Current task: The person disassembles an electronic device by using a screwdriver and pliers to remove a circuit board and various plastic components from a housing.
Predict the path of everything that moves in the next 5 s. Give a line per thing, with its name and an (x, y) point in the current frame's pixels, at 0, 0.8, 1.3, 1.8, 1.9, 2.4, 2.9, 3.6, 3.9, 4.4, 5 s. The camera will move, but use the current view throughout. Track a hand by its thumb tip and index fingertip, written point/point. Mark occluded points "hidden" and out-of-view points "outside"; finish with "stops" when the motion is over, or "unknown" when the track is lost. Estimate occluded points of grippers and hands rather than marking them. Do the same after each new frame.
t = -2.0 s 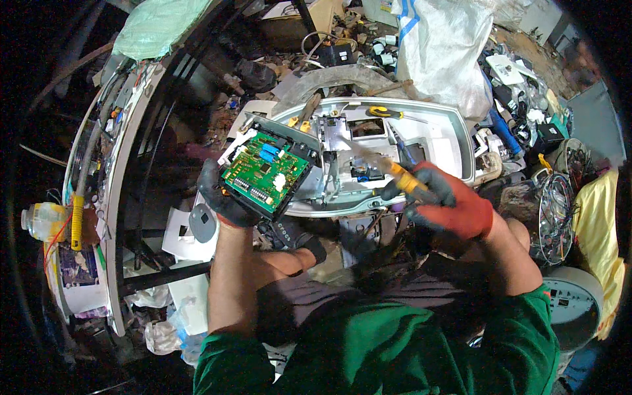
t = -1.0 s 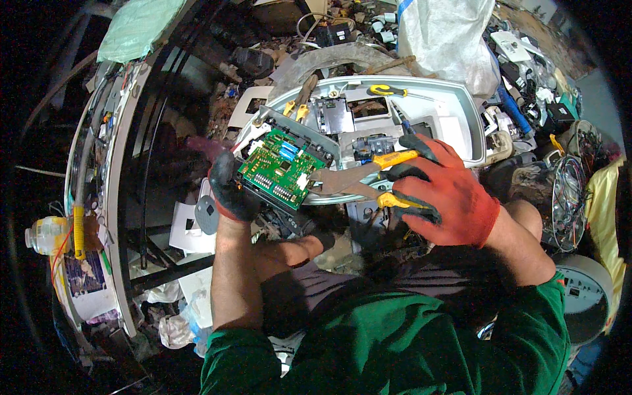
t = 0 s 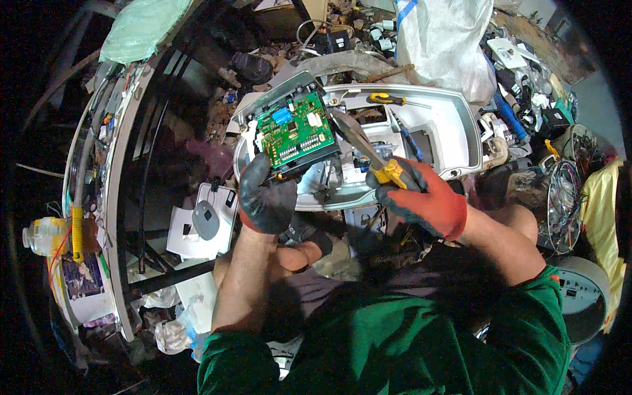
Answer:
black electronic module with green circuit board and metal faceplate: (294, 130) (276, 144) (280, 149) (280, 151) (280, 153) (284, 155) (288, 153) (291, 156) (286, 154) (260, 137) (304, 148)
rusty cutting pliers with yellow-orange handles: (373, 156) (385, 162) (413, 136) (400, 135) (397, 137) (401, 134) (406, 131) (396, 139) (398, 133) (416, 141) (401, 147)
left hand: (256, 160)/(274, 128) (245, 182)/(263, 133) (244, 185)/(249, 139) (236, 185)/(249, 149) (244, 188)/(249, 153) (261, 194)/(251, 159) (270, 194)/(255, 153) (278, 204)/(259, 176) (261, 194)/(256, 158) (217, 173)/(242, 143) (250, 154)/(273, 131)
right hand: (387, 198)/(381, 171) (397, 208)/(386, 167) (407, 190)/(405, 137) (407, 189)/(405, 141) (406, 190)/(404, 142) (404, 193)/(402, 145) (416, 189)/(411, 142) (403, 193)/(397, 149) (404, 196)/(391, 151) (417, 159)/(411, 133) (390, 107)/(387, 88)

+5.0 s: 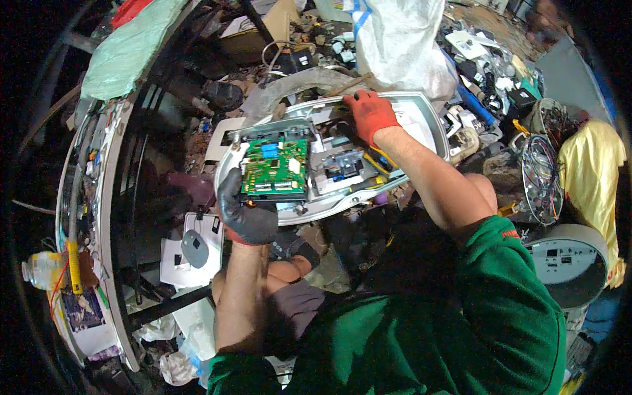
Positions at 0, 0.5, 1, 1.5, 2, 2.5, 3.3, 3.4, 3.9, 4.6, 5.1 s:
black electronic module with green circuit board and metal faceplate: (276, 166) (266, 176) (236, 171) (249, 164) (247, 164) (239, 153) (235, 161) (236, 163) (239, 168) (251, 175) (260, 186)
screwdriver with mostly yellow handle: hidden hidden (391, 116) (379, 147) (375, 145) (412, 86) (406, 125) stops
screwdriver with black handle and yellow accents: (372, 182) (372, 182) (372, 182) (372, 182) (372, 182) (372, 182) (370, 178) (369, 177) (368, 174) (365, 185) (365, 198)
left hand: (228, 177)/(246, 154) (219, 174)/(249, 145) (193, 175)/(226, 144) (207, 163)/(240, 137) (206, 163)/(241, 138) (195, 166)/(218, 140) (192, 171)/(221, 143) (192, 172)/(220, 145) (190, 172)/(220, 144) (188, 179)/(223, 147) (196, 188)/(227, 161)
right hand: (354, 116)/(350, 99) (351, 118)/(341, 101) (406, 127)/(419, 84) (392, 162)/(402, 134) (392, 166)/(401, 130) (411, 96)/(415, 76) (379, 196)/(362, 179) (379, 194)/(364, 178) (382, 194)/(365, 159) (382, 198)/(363, 172) (376, 210)/(361, 191)

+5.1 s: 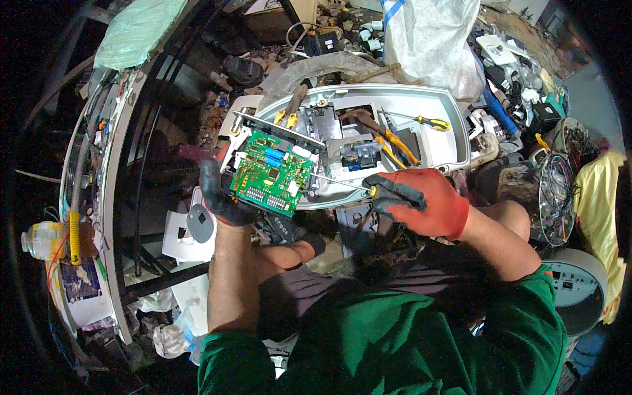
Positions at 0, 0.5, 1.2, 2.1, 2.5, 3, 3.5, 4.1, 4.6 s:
black electronic module with green circuit board and metal faceplate: (273, 168) (302, 168) (325, 172) (329, 162) (322, 148) (283, 142) (320, 161) (320, 154) (309, 150)
screwdriver with black handle and yellow accents: (381, 193) (373, 191) (382, 187) (376, 167) (365, 147) (399, 124) (443, 136) stops
left hand: (205, 164)/(240, 139) (264, 174)/(268, 143) (313, 208)/(301, 156) (326, 195)/(309, 155) (321, 181)/(297, 147) (284, 173)/(272, 145) (314, 189)/(301, 152) (317, 185)/(309, 148) (310, 162)/(298, 146)
right hand: (391, 207)/(378, 185) (378, 204)/(370, 186) (373, 205)/(366, 183) (368, 171)/(374, 175) (356, 153)/(370, 158) (395, 137)/(397, 113) (355, 199)/(348, 139) (354, 183)/(347, 150) (346, 168)/(334, 138)

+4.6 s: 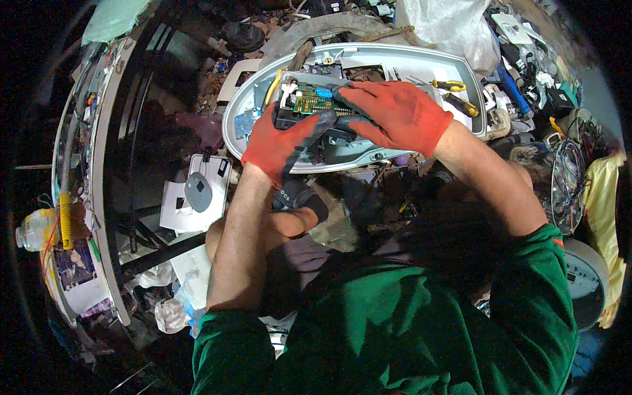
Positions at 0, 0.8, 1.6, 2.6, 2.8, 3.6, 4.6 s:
black electronic module with green circuit board and metal faceplate: (314, 107) (313, 107) (322, 112) (332, 118) (328, 114) (334, 116) (397, 119)
left hand: (316, 120)/(302, 104) (316, 116)/(307, 93) (321, 172)/(264, 107) (287, 139)/(269, 106) (296, 139)/(274, 102) (294, 140)/(279, 103) (333, 158)/(352, 149)
right hand: (356, 128)/(343, 94) (351, 125)/(348, 98) (364, 148)/(372, 71) (366, 151)/(378, 75) (367, 152)/(377, 76) (371, 151)/(383, 79) (402, 142)/(392, 91)

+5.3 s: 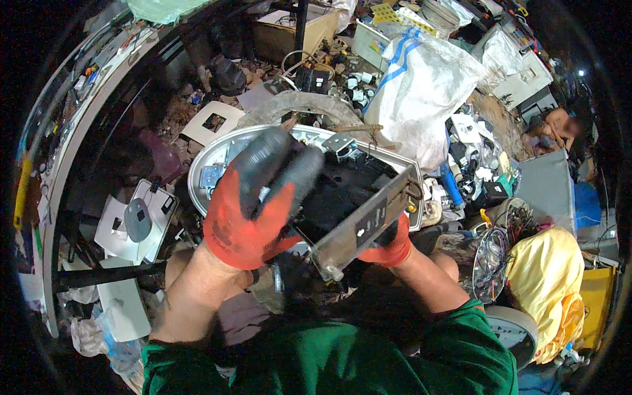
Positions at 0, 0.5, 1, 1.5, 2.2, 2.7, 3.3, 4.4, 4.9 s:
black electronic module with green circuit board and metal faceplate: (346, 202) (345, 209) (314, 226) (289, 219) (300, 226) (309, 231) (309, 221) (317, 177) (326, 196)
left hand: (293, 220)/(313, 177) (297, 284)/(300, 174) (256, 258)/(254, 174) (248, 250)/(237, 173) (256, 265)/(245, 172) (256, 269)/(247, 158) (259, 284)/(260, 167) (268, 188)/(264, 150) (323, 198)/(305, 145)
right hand: (350, 258)/(358, 215) (354, 259)/(359, 220) (341, 246)/(349, 196) (340, 231)/(338, 223) (343, 233)/(342, 222) (342, 232)/(340, 191) (339, 219)/(336, 197) (345, 211)/(350, 163) (355, 173)/(307, 166)

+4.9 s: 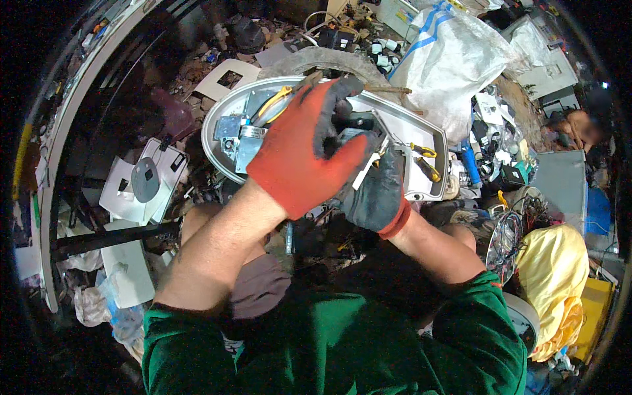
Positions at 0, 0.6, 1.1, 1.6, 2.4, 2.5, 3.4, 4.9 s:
black electronic module with green circuit board and metal faceplate: (360, 148) (359, 155) (357, 155) (346, 141) (331, 142) (323, 136) (342, 143) (304, 118)
left hand: (360, 148)/(342, 90) (340, 208)/(348, 93) (344, 212)/(357, 102) (345, 212)/(329, 91) (311, 138)/(297, 104) (283, 100)/(313, 107) (290, 144)/(285, 96) (275, 106)/(300, 89)
right hand: (390, 128)/(339, 116) (404, 131)/(343, 120) (397, 134)/(345, 125) (363, 179)/(349, 145) (358, 181)/(361, 146) (352, 197)/(357, 150) (360, 186)/(393, 133) (421, 162)/(425, 147)

